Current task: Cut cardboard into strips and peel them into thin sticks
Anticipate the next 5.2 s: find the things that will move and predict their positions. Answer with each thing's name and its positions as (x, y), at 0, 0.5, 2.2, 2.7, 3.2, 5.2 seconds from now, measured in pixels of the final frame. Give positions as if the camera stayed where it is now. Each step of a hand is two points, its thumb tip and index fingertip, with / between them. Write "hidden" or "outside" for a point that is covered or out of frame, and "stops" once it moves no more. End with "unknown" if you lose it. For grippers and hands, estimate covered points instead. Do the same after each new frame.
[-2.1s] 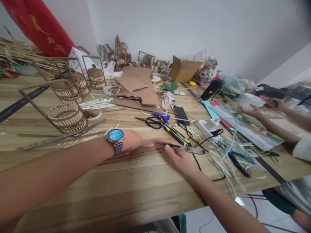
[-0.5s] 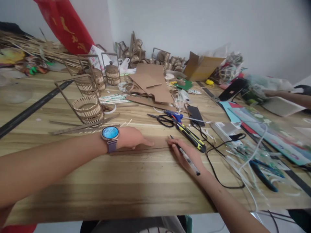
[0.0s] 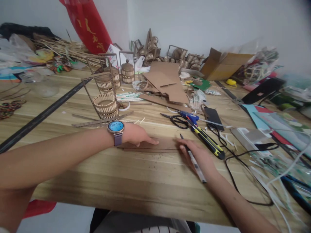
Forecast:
pen with black grip: (193, 159) (183, 158) (148, 154) (143, 153) (176, 151) (184, 153)
narrow cardboard strip: (160, 144) (161, 144) hidden hidden (153, 144) (157, 145)
right hand: (181, 146)/(176, 142) (175, 149)/(171, 144) (132, 153)/(129, 150) (129, 152)/(126, 150) (158, 150)/(156, 151) (168, 151)/(167, 153)

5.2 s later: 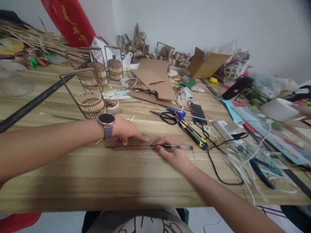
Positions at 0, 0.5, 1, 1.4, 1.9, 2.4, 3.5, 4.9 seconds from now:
pen with black grip: (173, 147) (181, 129) (156, 124) stops
yellow and black utility knife: (193, 135) (193, 135) (193, 135) (193, 135) (193, 135) (193, 135) (185, 126) (177, 139)
narrow cardboard strip: (148, 141) (152, 141) (153, 140) (156, 140) (155, 131) (157, 128) (149, 128) (149, 128)
wide cardboard piece: (143, 148) (143, 148) (143, 148) (143, 148) (143, 148) (143, 148) (149, 140) (147, 140)
right hand: (158, 146)/(157, 149) (178, 128)/(176, 126) (163, 143)/(161, 134) (164, 141)/(161, 138) (169, 127)/(167, 128) (166, 130)/(166, 131) (186, 130)/(191, 130) (171, 135)/(168, 127)

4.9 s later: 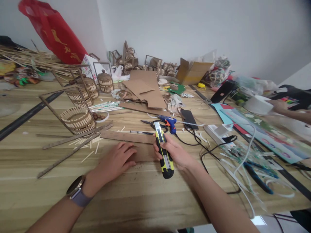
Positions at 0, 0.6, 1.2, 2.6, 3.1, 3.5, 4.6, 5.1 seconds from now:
yellow and black utility knife: (163, 150) (156, 163) (137, 159) (125, 161) (126, 160) (127, 160) hidden hidden
wide cardboard piece: (138, 152) (139, 153) (131, 155) (133, 156) stops
left hand: (134, 161)/(135, 154) (134, 161)/(136, 153) (125, 142)/(129, 135) (136, 142)/(136, 132) (138, 142)/(137, 132) (138, 145)/(139, 132) (138, 146)/(140, 135) (138, 146)/(140, 135)
right hand: (158, 146)/(156, 138) (155, 150)/(153, 144) (144, 159)/(143, 155) (144, 157)/(138, 156) (141, 160)/(137, 162) (141, 163)/(138, 165) unknown

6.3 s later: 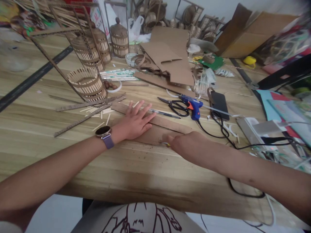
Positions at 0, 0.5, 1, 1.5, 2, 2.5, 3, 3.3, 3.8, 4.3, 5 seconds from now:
yellow and black utility knife: (167, 144) (168, 145) (173, 145) (179, 147) (185, 148) (192, 149) (197, 151) (207, 151) (185, 144) (157, 140) (158, 142)
left hand: (151, 125)/(155, 114) (152, 130)/(160, 126) (152, 131)/(160, 127) (151, 131)/(159, 127) (152, 131)/(159, 127) (151, 130)/(159, 127) (151, 131)/(159, 127) (151, 130)/(159, 127) (152, 130)/(160, 122) (153, 129)/(159, 120) (152, 130)/(160, 127)
right hand: (182, 143)/(169, 142) (182, 143)/(170, 143) (183, 143)/(175, 145) (192, 143)/(182, 147) (197, 143)/(183, 142) (202, 147)/(190, 146) (202, 151)/(199, 150) (209, 152)/(205, 150) (185, 146)/(180, 139) (159, 143)/(159, 138) (171, 139)/(161, 138)

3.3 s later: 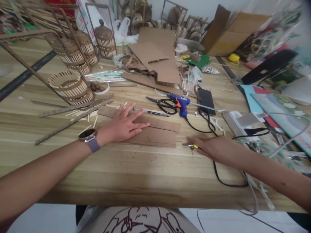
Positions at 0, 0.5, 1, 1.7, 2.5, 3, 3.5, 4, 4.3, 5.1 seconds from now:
yellow and black utility knife: (195, 146) (173, 141) (147, 139) (147, 140) (165, 143) (179, 146) (186, 146) (179, 142) (145, 139) (140, 139)
left hand: (140, 129)/(148, 126) (141, 129)/(149, 121) (141, 128)/(148, 119) (140, 130)/(149, 126) (140, 130)/(149, 126) (140, 130)/(148, 126) (140, 129)/(148, 126) (141, 127)/(148, 120) (140, 125)/(146, 116) (140, 128)/(146, 117)
right hand: (196, 146)/(194, 145) (172, 143)/(168, 136) (148, 141)/(149, 137) (159, 137)/(150, 136) (177, 139)/(167, 140) (185, 143)/(179, 143) (188, 145)/(185, 144) (177, 143)/(176, 139) (144, 142)/(149, 138) (152, 137)/(145, 138)

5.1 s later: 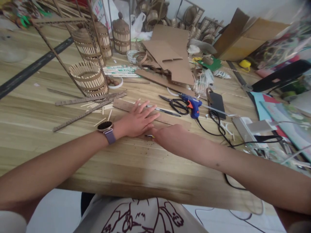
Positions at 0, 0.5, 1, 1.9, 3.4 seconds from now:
yellow and black utility knife: (152, 136) (179, 143) (215, 147) (194, 163) (150, 134)
wide cardboard piece: (149, 132) (151, 132) (152, 132) (152, 131) (145, 140)
left hand: (153, 125)/(158, 115) (153, 126)/(159, 116) (153, 125)/(160, 116) (147, 115)/(153, 115) (144, 119)/(143, 107)
right hand: (166, 136)/(157, 136) (187, 142)/(180, 140) (217, 149)/(218, 149) (171, 156)/(171, 148) (157, 136)/(153, 135)

